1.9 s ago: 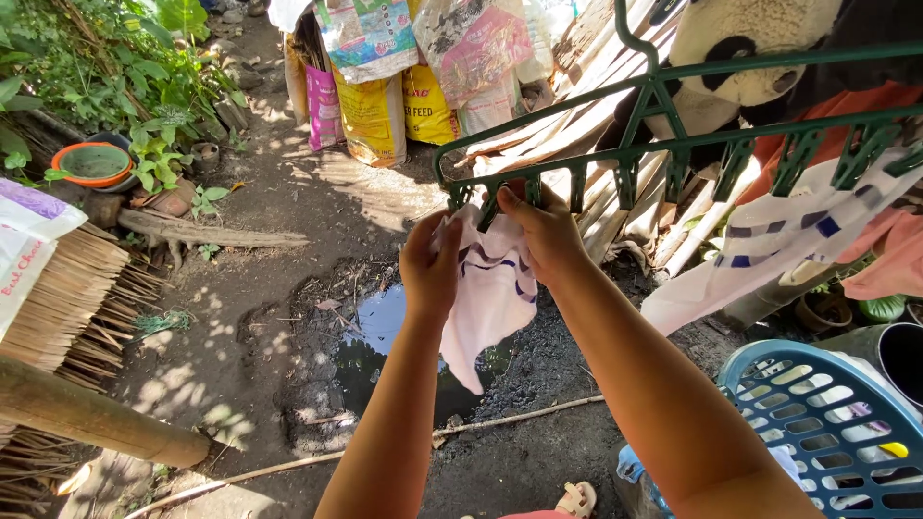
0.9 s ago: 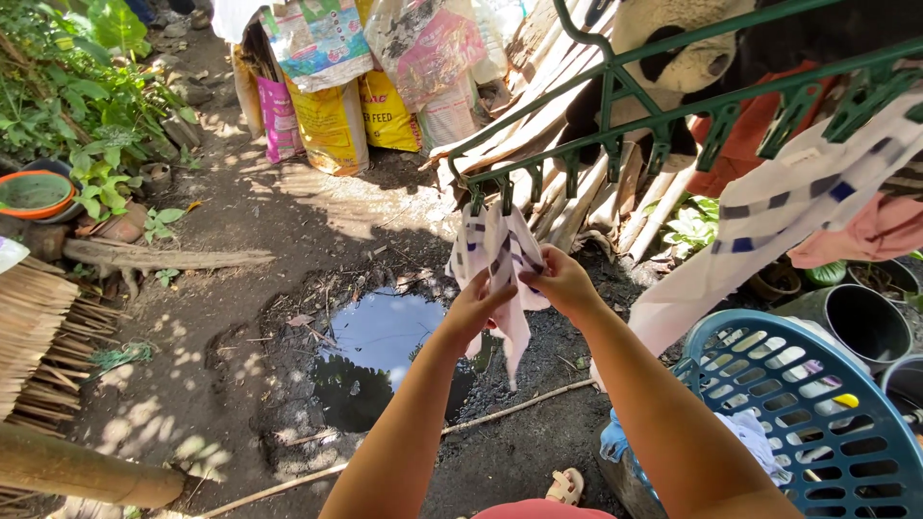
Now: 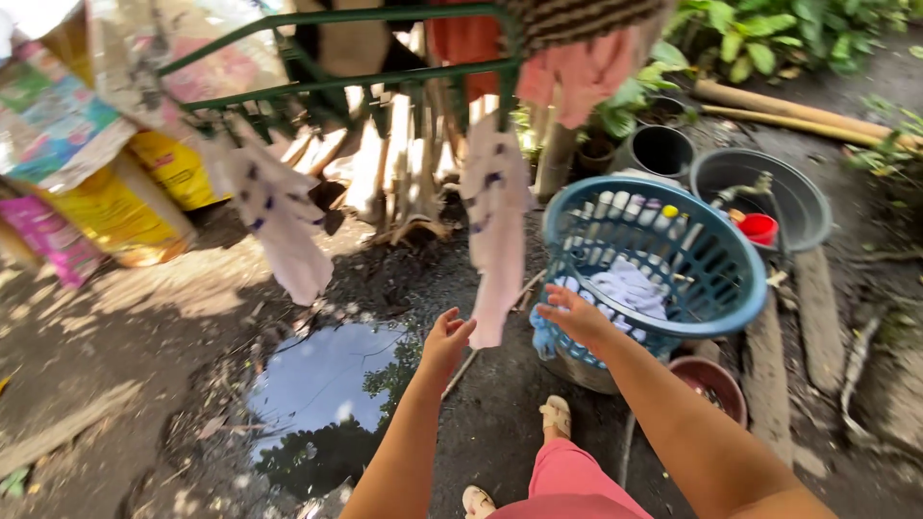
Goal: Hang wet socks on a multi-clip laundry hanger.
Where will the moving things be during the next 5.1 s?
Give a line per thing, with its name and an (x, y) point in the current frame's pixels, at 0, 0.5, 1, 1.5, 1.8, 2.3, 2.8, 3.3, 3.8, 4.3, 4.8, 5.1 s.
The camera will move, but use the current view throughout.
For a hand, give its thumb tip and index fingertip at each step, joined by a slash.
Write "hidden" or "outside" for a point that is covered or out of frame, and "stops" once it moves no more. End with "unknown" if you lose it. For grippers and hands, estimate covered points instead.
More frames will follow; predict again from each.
white sock with navy stripes: (495, 223) (501, 251) (566, 220) stops
white sock with navy stripes: hidden hidden hidden hidden (593, 299) (578, 320) (623, 261) (673, 217) (678, 183) (665, 193) (668, 184) (660, 176)
left hand: (473, 320)/(457, 309) (571, 247)/(569, 293) (622, 223)/(589, 225) (601, 247)/(574, 248) (597, 249)/(573, 251) (589, 245)/(566, 247) (599, 240)/(611, 259) (642, 204)/(662, 201) (637, 157)/(679, 171) (652, 167)/(652, 185) (634, 173)/(638, 180) (635, 183)/(646, 182)
right hand: (538, 308)/(548, 287) (628, 260)/(639, 253) (643, 250)/(648, 248) (621, 304)/(624, 306) (607, 301)/(605, 297) (578, 329)/(572, 325) (641, 256)/(643, 247) (704, 180)/(675, 177) (679, 174)/(677, 153) (670, 174)/(660, 176) (661, 168)/(661, 157) (660, 161)/(657, 150)

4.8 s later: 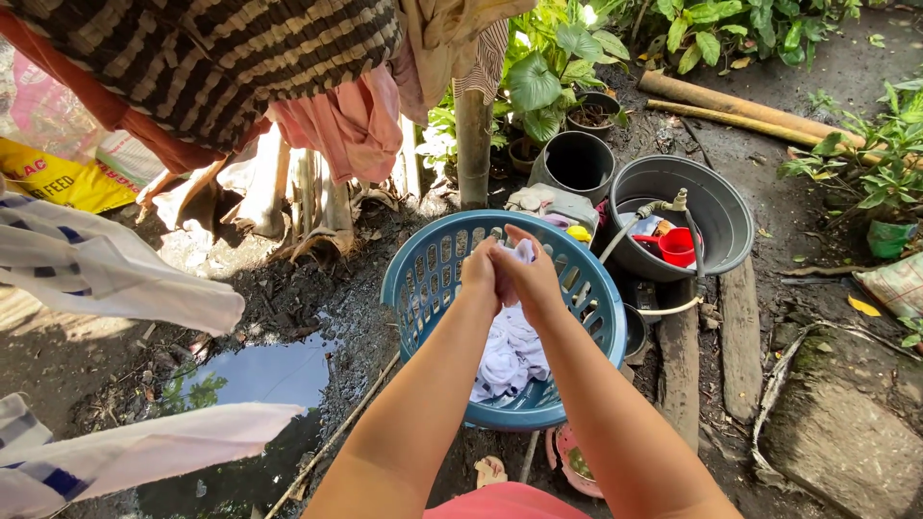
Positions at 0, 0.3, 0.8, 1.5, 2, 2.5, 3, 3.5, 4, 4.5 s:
white sock with navy stripes: (519, 257) (509, 248) (505, 257) (499, 263) (506, 267) (502, 270) (503, 275) (511, 274) (498, 301) (523, 272)
left hand: (488, 236)/(496, 244) (492, 248)/(503, 248) (481, 259)/(493, 269) (462, 244)/(471, 249) (450, 220)/(447, 223) (477, 214)/(466, 206) (508, 240)/(502, 229) (497, 244)/(482, 226) (503, 233)/(505, 234) (496, 238)/(495, 239)
right hand: (496, 247)/(503, 229) (495, 237)/(495, 222) (509, 231)/(499, 247) (537, 231)/(522, 230) (546, 240)/(542, 248) (526, 261)/(516, 275) (514, 270)/(533, 236) (538, 242)/(537, 234) (525, 263)/(531, 250) (546, 261)/(550, 244)

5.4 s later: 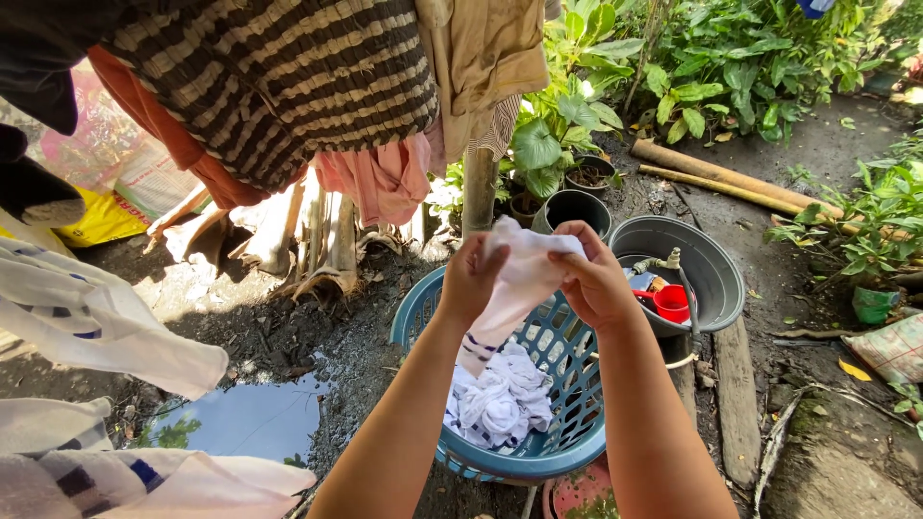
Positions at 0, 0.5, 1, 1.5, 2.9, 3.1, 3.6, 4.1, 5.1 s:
white sock with navy stripes: (159, 483) (159, 483) (159, 483) (159, 483) (159, 483) (102, 497) outside (75, 479) outside
white sock with navy stripes: (512, 285) (487, 313) (300, 399) (205, 489) outside outside outside outside outside
left hand: (508, 259)/(508, 256) (451, 249)/(451, 243) (272, 337)/(269, 320) (175, 405)/(200, 401) outside outside outside (129, 475)/(90, 400) outside/(86, 495)
right hand: (553, 254)/(557, 236) (518, 247)/(506, 224) (287, 352)/(277, 321) (195, 421)/(186, 395) (169, 440)/(163, 418) (175, 430)/(170, 415) (206, 429)/(205, 418) (288, 447)/(284, 437) (93, 483)/(104, 460)

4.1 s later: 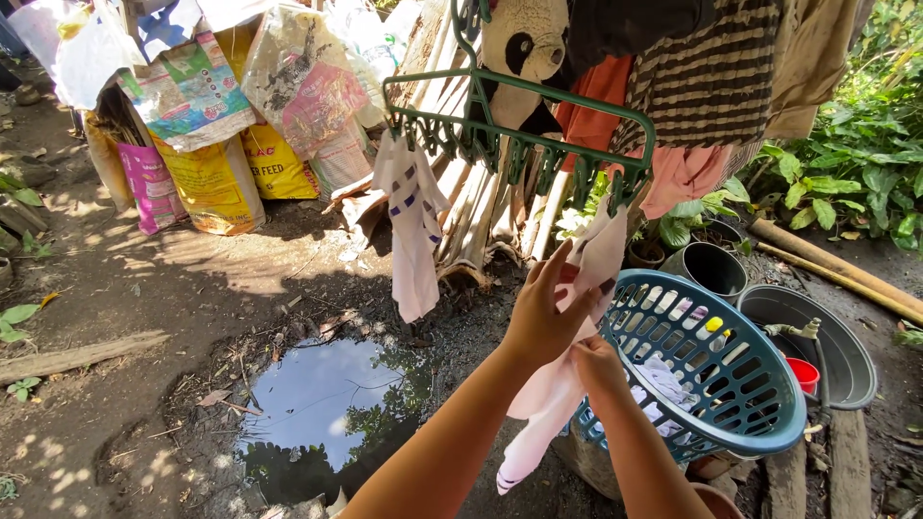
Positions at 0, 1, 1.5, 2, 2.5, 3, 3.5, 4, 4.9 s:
green multi-clip hanger: (498, 118) (507, 119) (507, 119) (507, 119) (520, 122) (535, 123) (524, 128) (509, 133) (486, 129)
white sock with navy stripes: (594, 274) (613, 341) stops
white sock with navy stripes: (545, 407) (497, 365) (512, 356) (526, 346) (490, 357) (491, 367) (494, 324) (517, 279) (523, 317)
left hand: (587, 292)/(566, 242) (521, 328)/(516, 308) (514, 291)/(514, 278) (517, 286)/(521, 285) (497, 320)/(504, 312) (508, 304)/(509, 309) (546, 237)/(542, 235) (561, 203)/(557, 197) (542, 283)/(531, 268)
right hand: (571, 344)/(565, 337) (550, 294)/(549, 285) (564, 276)/(552, 286) (564, 264)/(559, 265) (621, 157)/(620, 128) (645, 173)/(633, 144) (628, 181)/(612, 177) (614, 192)/(605, 188) (535, 293)/(540, 274)

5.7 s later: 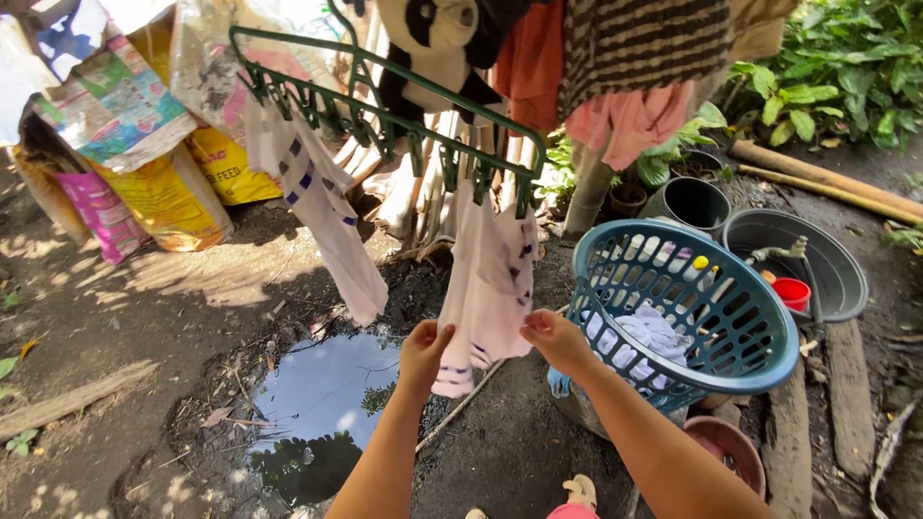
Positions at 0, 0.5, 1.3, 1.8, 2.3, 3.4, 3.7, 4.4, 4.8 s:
white sock with navy stripes: hidden hidden hidden hidden (613, 352) (750, 252) (765, 238) (725, 243) (752, 224)
left hand: (450, 325)/(449, 326) (432, 368)/(433, 366) (596, 300)/(591, 297) (632, 301)/(610, 296) (630, 298)/(611, 300) (728, 236)/(752, 235) (716, 217)/(736, 240) (710, 210)/(701, 221) (719, 217)/(732, 217)
right hand: (520, 331)/(525, 325) (664, 347)/(657, 347) (671, 307)/(666, 307) (607, 344)/(606, 346) (593, 355)/(595, 353) (780, 234)/(759, 223) (779, 215)/(776, 210) (755, 219)/(741, 220) (761, 210)/(769, 202)

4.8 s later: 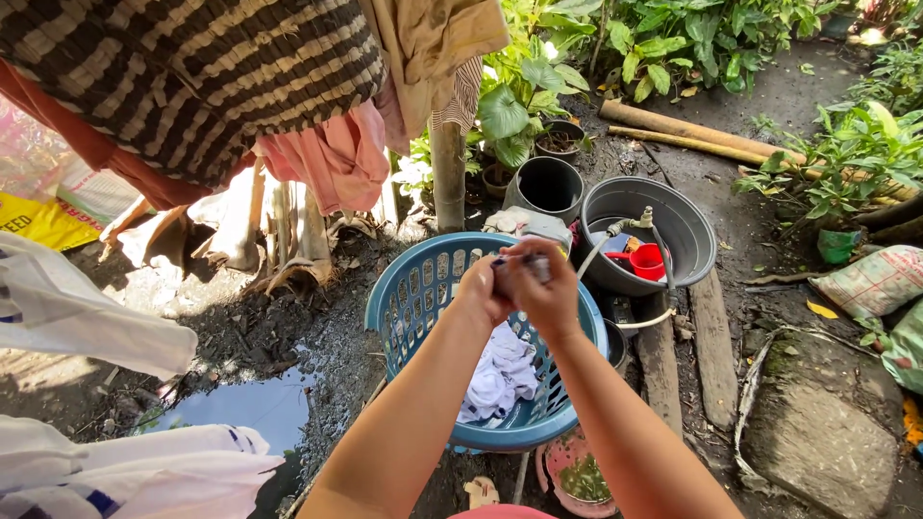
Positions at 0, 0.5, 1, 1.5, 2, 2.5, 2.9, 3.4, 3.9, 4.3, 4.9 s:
white sock with navy stripes: (519, 270) (527, 291) (524, 261) (510, 278) (517, 260) (508, 291) (499, 283) (497, 279) (493, 313) (479, 293) (503, 293)
left hand: (504, 252)/(517, 251) (540, 321)/(563, 305) (549, 300)/(531, 290) (532, 329)/(537, 308) (518, 301)/(512, 294) (520, 323)/(503, 281) (488, 295)/(483, 279) (477, 273)/(472, 260) (497, 263)/(488, 252) (497, 251)/(484, 231) (484, 240)/(466, 221)
right hand: (503, 269)/(509, 259) (506, 289)/(483, 236) (514, 234)/(511, 214) (488, 253)/(468, 236) (507, 239)/(501, 249) (530, 258)/(518, 257) (520, 277)/(514, 259) (533, 264)/(532, 260) (508, 234)/(509, 229) (520, 252)/(522, 240) (543, 232)/(545, 207)

